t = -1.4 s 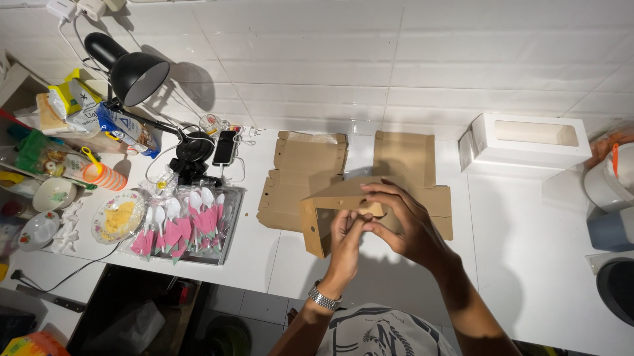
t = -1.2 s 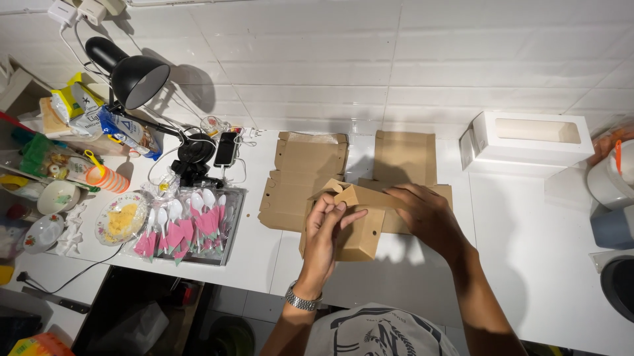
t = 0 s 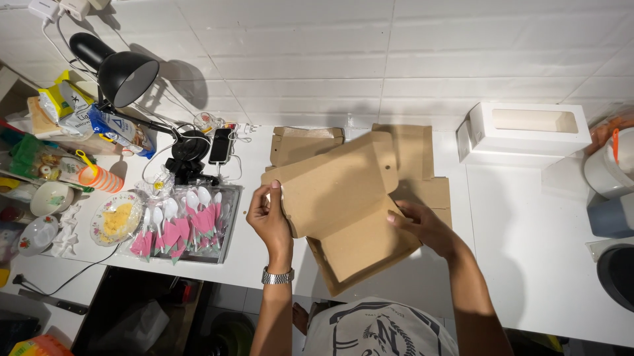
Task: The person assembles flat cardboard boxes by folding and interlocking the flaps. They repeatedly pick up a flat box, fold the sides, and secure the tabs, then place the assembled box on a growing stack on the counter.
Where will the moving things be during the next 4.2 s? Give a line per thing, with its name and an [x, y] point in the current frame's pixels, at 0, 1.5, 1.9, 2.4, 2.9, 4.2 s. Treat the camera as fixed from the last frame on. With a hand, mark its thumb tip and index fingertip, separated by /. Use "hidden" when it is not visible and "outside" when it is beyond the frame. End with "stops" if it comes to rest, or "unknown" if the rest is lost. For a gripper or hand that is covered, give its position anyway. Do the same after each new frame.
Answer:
partly folded brown cardboard box: [347, 210] [326, 215] [316, 215] [314, 209] [297, 204] [242, 226]
left hand: [272, 186]/[275, 191] [369, 203]/[373, 201] [353, 198]/[364, 206] [330, 186]/[335, 180] [331, 205]/[328, 210] [265, 209]/[266, 194]
right hand: [381, 216]/[379, 203] [375, 201]/[375, 202] [373, 202]/[371, 204] [365, 220]/[362, 210] [336, 205]/[335, 208] [255, 205]/[255, 202]

